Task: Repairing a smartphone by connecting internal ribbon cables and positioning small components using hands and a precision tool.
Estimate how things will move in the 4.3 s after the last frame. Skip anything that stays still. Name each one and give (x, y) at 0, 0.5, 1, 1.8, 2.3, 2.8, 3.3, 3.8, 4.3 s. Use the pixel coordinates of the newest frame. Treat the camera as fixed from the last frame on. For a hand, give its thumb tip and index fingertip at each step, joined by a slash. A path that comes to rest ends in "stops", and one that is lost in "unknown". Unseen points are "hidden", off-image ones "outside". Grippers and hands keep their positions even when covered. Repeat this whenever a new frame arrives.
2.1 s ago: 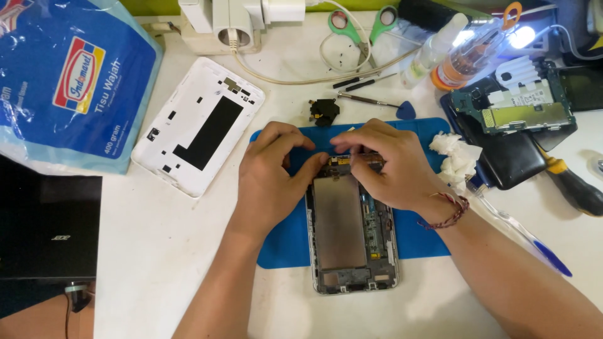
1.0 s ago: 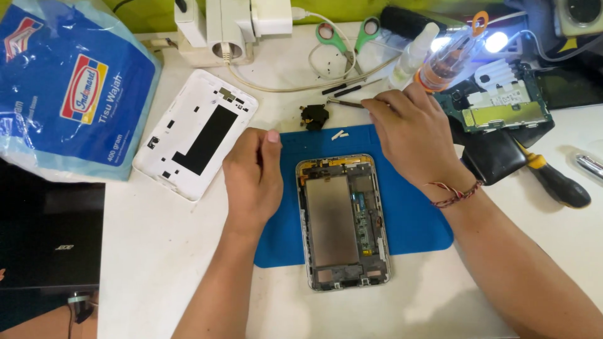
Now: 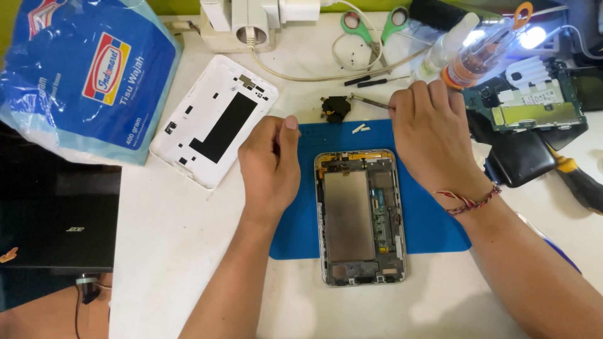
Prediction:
silver precision screwdriver: (380, 105) (402, 82) (401, 91) (392, 99) (386, 80) (382, 79) (379, 80) (374, 126) (367, 132)
left hand: (288, 117)/(298, 139) (247, 120)/(266, 163) (273, 121)/(262, 164) (288, 128)/(277, 170) (291, 128)/(279, 171) (288, 126)/(292, 175) (299, 127)/(297, 133) (324, 139)/(320, 122) (331, 146)/(331, 137)
right hand: (394, 105)/(402, 103) (409, 99)/(419, 85) (386, 103)/(427, 58) (405, 100)/(422, 82) (391, 91)/(405, 90) (394, 86)/(395, 86) (401, 85)/(402, 83) (399, 111)/(394, 107) (395, 121)/(392, 119)

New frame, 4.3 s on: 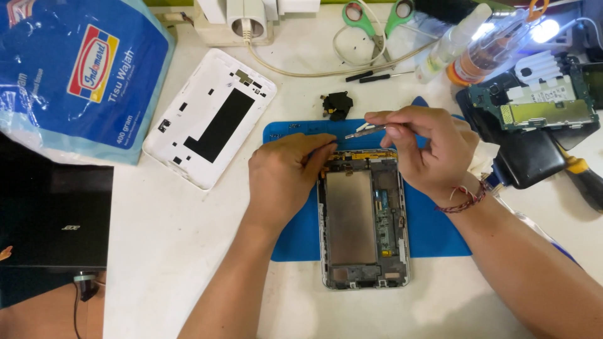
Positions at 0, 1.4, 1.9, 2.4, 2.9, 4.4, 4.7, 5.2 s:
silver precision screwdriver: (368, 131) (352, 127) (354, 126) (355, 127) (358, 125) (371, 137) stops
left hand: (330, 145)/(331, 135) (297, 137)/(314, 129) (314, 140)/(320, 127) (314, 139)/(321, 131) (317, 138)/(326, 132) (332, 156)/(333, 147) stops
right hand: (398, 120)/(395, 118) (370, 122)/(381, 115) (386, 115)/(393, 111) (386, 114)/(393, 110) (391, 110)/(398, 107) (397, 111)/(396, 108) (391, 112)/(393, 110) (390, 113)/(390, 109)

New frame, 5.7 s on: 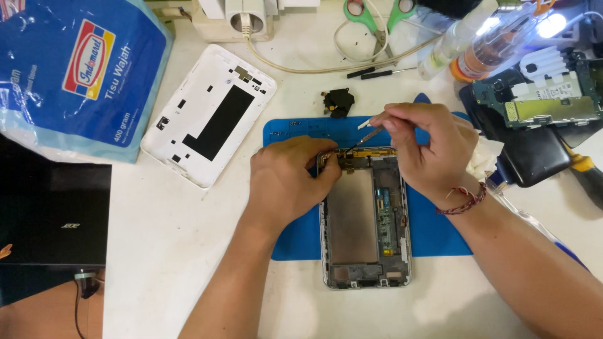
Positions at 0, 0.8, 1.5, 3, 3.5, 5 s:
silver precision screwdriver: (369, 136) (362, 137) (357, 139) (355, 139) (357, 139) (368, 137)
left hand: (332, 154)/(334, 146) (333, 154)/(335, 146) (333, 155)/(335, 147) (320, 155)/(336, 145) stops
right hand: (390, 114)/(391, 107) (359, 133)/(357, 109) (351, 138)/(349, 119) (354, 134)/(354, 118) (356, 136)/(359, 118) (368, 131)/(373, 112)

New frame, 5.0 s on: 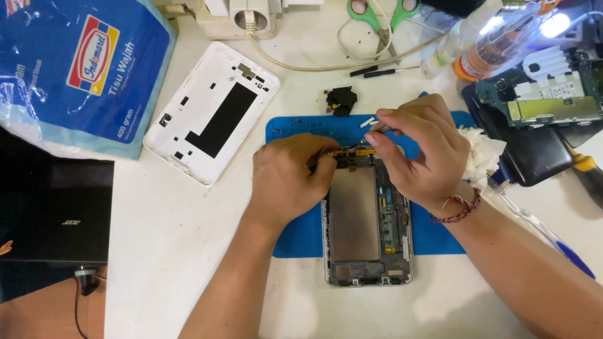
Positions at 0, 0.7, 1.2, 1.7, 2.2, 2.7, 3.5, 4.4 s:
silver precision screwdriver: (371, 135) (370, 137) (375, 136) (382, 123) (386, 122) (387, 110) (379, 102) (410, 83)
left hand: (324, 152)/(339, 145) (325, 153)/(338, 145) (340, 156)/(339, 133) (323, 131)/(331, 124) (302, 128)/(309, 103) (296, 121)/(305, 110) (297, 127)/(300, 111) (304, 122)/(307, 114)
right hand: (372, 129)/(377, 110) (367, 128)/(370, 111) (382, 129)/(391, 112) (400, 113)/(419, 97) (398, 112)/(412, 99) (390, 107)/(413, 99) (388, 94)/(397, 94) (426, 80)/(437, 83)

